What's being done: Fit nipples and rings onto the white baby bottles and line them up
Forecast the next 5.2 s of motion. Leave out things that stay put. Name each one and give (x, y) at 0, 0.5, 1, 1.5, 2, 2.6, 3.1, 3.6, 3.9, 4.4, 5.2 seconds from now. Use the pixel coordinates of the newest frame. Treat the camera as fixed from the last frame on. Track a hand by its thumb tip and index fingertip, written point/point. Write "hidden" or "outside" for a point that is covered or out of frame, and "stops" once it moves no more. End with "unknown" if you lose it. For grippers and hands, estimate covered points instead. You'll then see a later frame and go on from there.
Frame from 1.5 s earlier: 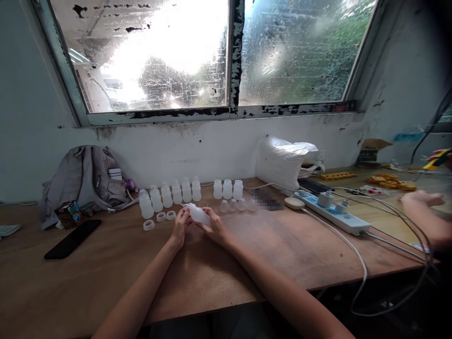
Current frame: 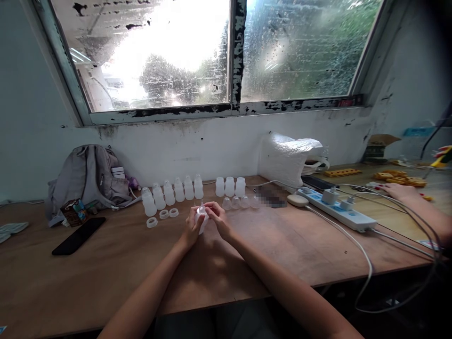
clear bottle cap: (227, 202) (227, 202) (227, 202) (227, 202) (227, 202) (227, 202) (227, 202) (227, 202) (227, 203) (225, 206) (213, 210)
left hand: (203, 214)/(203, 210) (209, 224)/(204, 210) (207, 223)/(204, 212) (207, 226)/(204, 217) (207, 225)/(203, 216) (209, 226)/(204, 216) (209, 220)/(208, 218) (211, 220)/(204, 212) (202, 222)/(198, 210) (201, 220)/(194, 210) (207, 225)/(201, 215)
right hand: (209, 208)/(205, 206) (208, 206)/(205, 200) (209, 206)/(211, 208) (213, 202)/(217, 215) (213, 205)/(221, 215) (213, 208)/(218, 214) (211, 207)/(206, 203) (209, 209)/(204, 205) (225, 203)/(228, 195) (223, 205)/(226, 201) (218, 205)/(214, 202)

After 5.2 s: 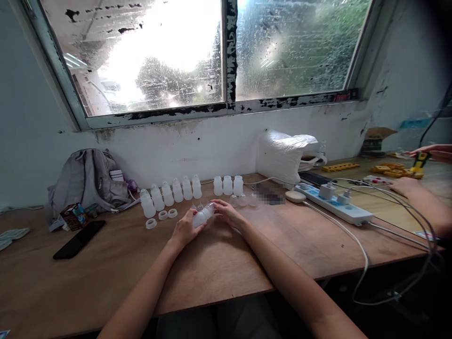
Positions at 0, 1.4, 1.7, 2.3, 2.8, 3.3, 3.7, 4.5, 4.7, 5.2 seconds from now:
white baby bottle with nipple and ring: (201, 218) (204, 224) (200, 225) (200, 225) (201, 225) (205, 224) (207, 226) (208, 225) (209, 223) (202, 214)
clear bottle cap: (210, 209) (216, 221) (213, 223) (212, 222) (213, 223) (218, 223) (219, 224) (219, 223) (220, 220) (219, 213)
left hand: (204, 224)/(199, 214) (207, 230)/(206, 219) (201, 230)/(203, 218) (199, 226)/(203, 216) (199, 228)/(203, 216) (203, 230)/(206, 216) (207, 233)/(210, 216) (211, 232)/(210, 214) (211, 230)/(210, 213) (196, 215)/(194, 209)
right hand: (215, 204)/(212, 201) (214, 201)/(211, 214) (207, 210)/(206, 219) (206, 212)/(209, 219) (205, 212)/(207, 219) (212, 203)/(207, 216) (212, 206)/(211, 217) (210, 210)/(213, 217) (211, 208)/(215, 216) (217, 198)/(215, 207)

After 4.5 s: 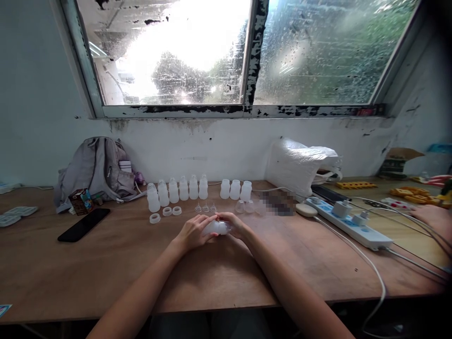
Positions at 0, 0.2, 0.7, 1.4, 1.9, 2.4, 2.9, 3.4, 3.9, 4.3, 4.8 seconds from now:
white baby bottle with nipple and ring: (215, 228) (216, 226) (210, 216) (215, 190) stops
white screw ring: (177, 211) (177, 211) (177, 211) hidden hidden hidden (203, 220) (207, 218) (205, 221) (204, 224) (204, 220)
clear silicone nipple: (213, 208) (213, 208) (213, 208) (213, 208) (213, 208) (213, 208) (212, 212) (208, 217) (207, 220) (205, 223) (205, 219)
clear bottle cap: (227, 228) (228, 225) (228, 217) (219, 180) (213, 178) stops
left hand: (216, 236)/(217, 217) (217, 234)/(217, 216) (203, 216)/(201, 210) (186, 217)/(183, 208) (184, 216)/(182, 207) (187, 217)/(187, 214) (204, 225)/(207, 223) (204, 222)/(208, 219) (204, 224)/(208, 222) (207, 229)/(206, 222) (202, 218)/(203, 218)
right hand: (218, 213)/(219, 220) (219, 211)/(223, 219) (226, 202)/(223, 210) (216, 181)/(217, 178) (210, 178)/(212, 174) (214, 181)/(214, 176) (211, 214)/(211, 211) (206, 225)/(205, 208) (208, 227)/(202, 218) (207, 219)/(207, 221) (206, 224)/(202, 214)

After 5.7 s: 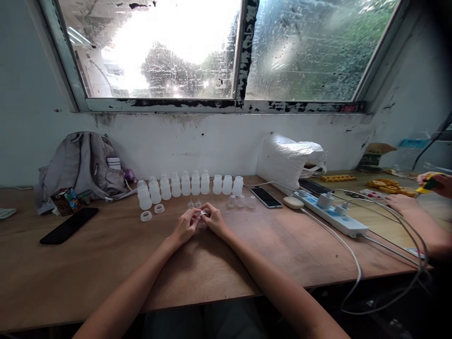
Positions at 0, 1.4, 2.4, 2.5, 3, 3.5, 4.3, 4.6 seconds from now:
white baby bottle: (218, 185) (218, 185) (218, 185) (218, 185) (218, 185) (216, 184) (211, 195) (208, 206)
white screw ring: (200, 216) (194, 216) (192, 215) (193, 216) (189, 215) (190, 216) (189, 212) (189, 211)
clear silicone nipple: (201, 214) (195, 214) (194, 215) (194, 216) (191, 214) (191, 216) (190, 212) (191, 210)
left hand: (199, 218)/(202, 213) (193, 213)/(195, 211) (196, 219)/(198, 211) (196, 220)/(198, 211) (191, 216)/(191, 213) (194, 217)/(190, 213) (189, 214)/(192, 209) (188, 210)/(189, 206)
right hand: (202, 216)/(201, 213) (198, 213)/(200, 213) (198, 214)/(199, 215) (197, 215)/(199, 216) (208, 209)/(207, 208) (217, 191)/(218, 180) (211, 187)/(213, 182) (204, 204)/(208, 192)

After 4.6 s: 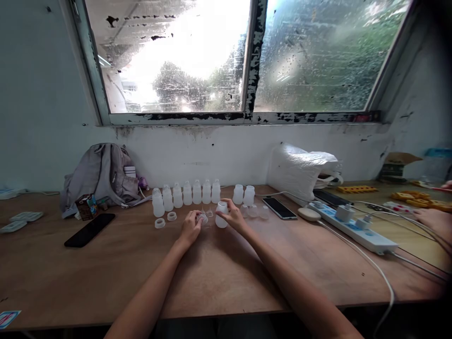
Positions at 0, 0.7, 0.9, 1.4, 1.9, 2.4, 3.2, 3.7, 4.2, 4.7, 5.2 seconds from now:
white baby bottle: (222, 215) (213, 218) (214, 217) (216, 216) (216, 216) (214, 220) (210, 235) (212, 237) (208, 224) (202, 220) (203, 219)
white screw ring: (203, 219) (201, 214) (202, 213) (203, 212) (203, 213) (203, 217) (199, 222) (201, 225) (205, 210) (198, 207) (204, 206)
clear silicone nipple: (205, 218) (198, 212) hidden hidden hidden hidden hidden hidden (203, 204) (197, 201) (205, 200)
left hand: (202, 218)/(203, 214) (199, 211)/(198, 211) (200, 211)/(199, 211) (201, 213)/(200, 208) (199, 211)/(199, 209) (201, 212)/(200, 213) (206, 216)/(203, 217) (206, 220)/(204, 220) (207, 214)/(209, 217) (201, 210)/(204, 212) (200, 209)/(206, 214)
right hand: (218, 212)/(221, 201) (212, 225)/(213, 210) (215, 223)/(214, 208) (215, 222)/(216, 207) (215, 223)/(217, 207) (213, 226)/(214, 215) (203, 239)/(201, 234) (210, 236)/(205, 241) (209, 219)/(201, 225) (240, 210)/(239, 201) (243, 212)/(243, 206)

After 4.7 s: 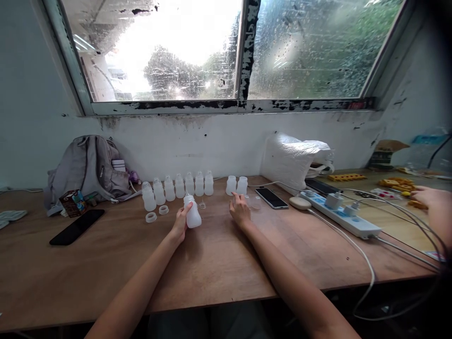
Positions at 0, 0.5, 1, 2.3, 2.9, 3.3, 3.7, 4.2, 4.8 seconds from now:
white baby bottle: (192, 213) (193, 212) (201, 217) (205, 222) (204, 223) (203, 222) (204, 220) (201, 226) (203, 224)
white screw ring: (189, 200) (195, 199) (206, 205) (210, 212) (209, 213) (209, 213) (211, 215) (213, 221) (216, 222)
clear silicone nipple: (187, 194) (195, 193) (209, 200) (213, 206) (212, 207) (212, 209) (214, 212) hidden hidden
clear bottle cap: (236, 201) (236, 202) (228, 199) (214, 206) (213, 208) (211, 209) (213, 212) (217, 218) (219, 216)
left hand: (191, 203)/(195, 205) (191, 202)/(197, 206) (204, 209)/(204, 212) (208, 215)/(209, 215) (209, 218)/(209, 216) (208, 220)/(209, 216) (209, 220)/(209, 216) (197, 212)/(201, 214) (201, 212)/(204, 218)
right hand: (232, 201)/(231, 192) (235, 203)/(235, 197) (232, 193)/(231, 195) (216, 203)/(213, 201) (213, 204)/(211, 203) (212, 204)/(210, 204) (214, 207)/(211, 207) (213, 213)/(209, 216) (216, 214)/(215, 219)

